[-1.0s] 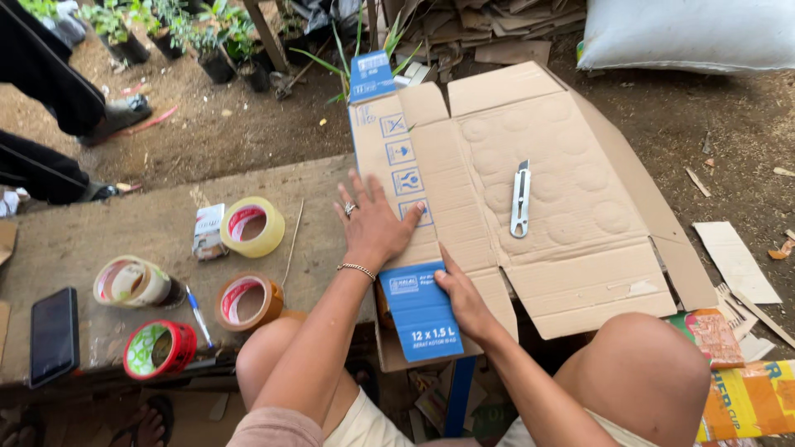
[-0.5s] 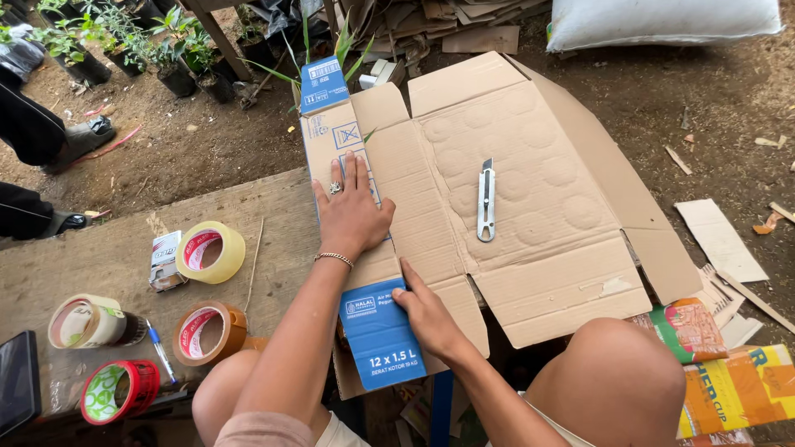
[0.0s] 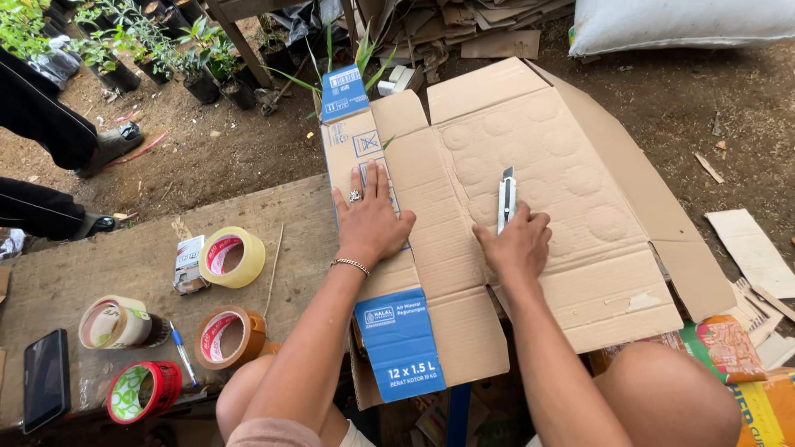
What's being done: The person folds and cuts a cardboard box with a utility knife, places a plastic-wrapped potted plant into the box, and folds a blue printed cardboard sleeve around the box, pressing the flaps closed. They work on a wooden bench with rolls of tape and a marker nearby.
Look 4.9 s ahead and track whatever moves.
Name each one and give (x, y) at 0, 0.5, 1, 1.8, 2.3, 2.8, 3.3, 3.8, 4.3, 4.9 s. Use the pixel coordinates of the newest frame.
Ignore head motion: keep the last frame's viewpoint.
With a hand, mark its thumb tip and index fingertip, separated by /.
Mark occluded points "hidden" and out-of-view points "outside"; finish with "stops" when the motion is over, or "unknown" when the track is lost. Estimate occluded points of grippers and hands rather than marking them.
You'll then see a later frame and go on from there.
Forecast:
flattened cardboard box with blue print: (478, 217) (477, 217) (475, 218) (475, 204) (469, 198) (468, 202) stops
silver utility knife: (507, 205) (466, 224) (436, 222) (391, 123) (380, 107) hidden hidden hidden hidden hidden
left hand: (407, 213)/(376, 165) (408, 210)/(377, 164) (396, 200)/(381, 168) (398, 212)/(380, 177) stops
right hand: (480, 231)/(520, 209) (469, 246)/(472, 243) (435, 238)/(446, 212) (397, 132)/(396, 118) (389, 115)/(385, 107) (381, 102)/(376, 93) (377, 104)/(371, 98) (377, 111)/(370, 102) (378, 118)/(373, 111) (382, 124)/(376, 120)

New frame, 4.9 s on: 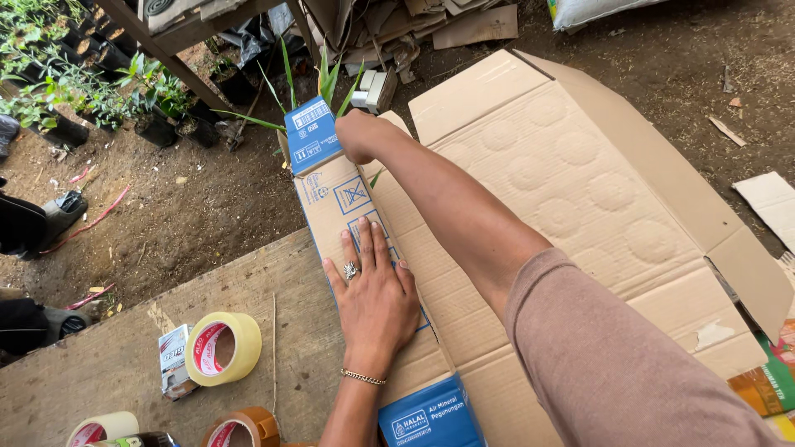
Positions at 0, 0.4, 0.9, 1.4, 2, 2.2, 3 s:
left hand: (399, 264)/(370, 223) (398, 261)/(370, 222) (399, 260)/(370, 219) (397, 258)/(370, 219) (393, 250)/(372, 214) (392, 246)/(371, 210) (396, 237)/(371, 202)
right hand: (362, 149)/(355, 143) (364, 156)/(354, 146) (370, 164)/(362, 154) (372, 174)/(361, 161) (386, 203)/(382, 193) (384, 212)/(386, 204) (432, 267)/(421, 257)

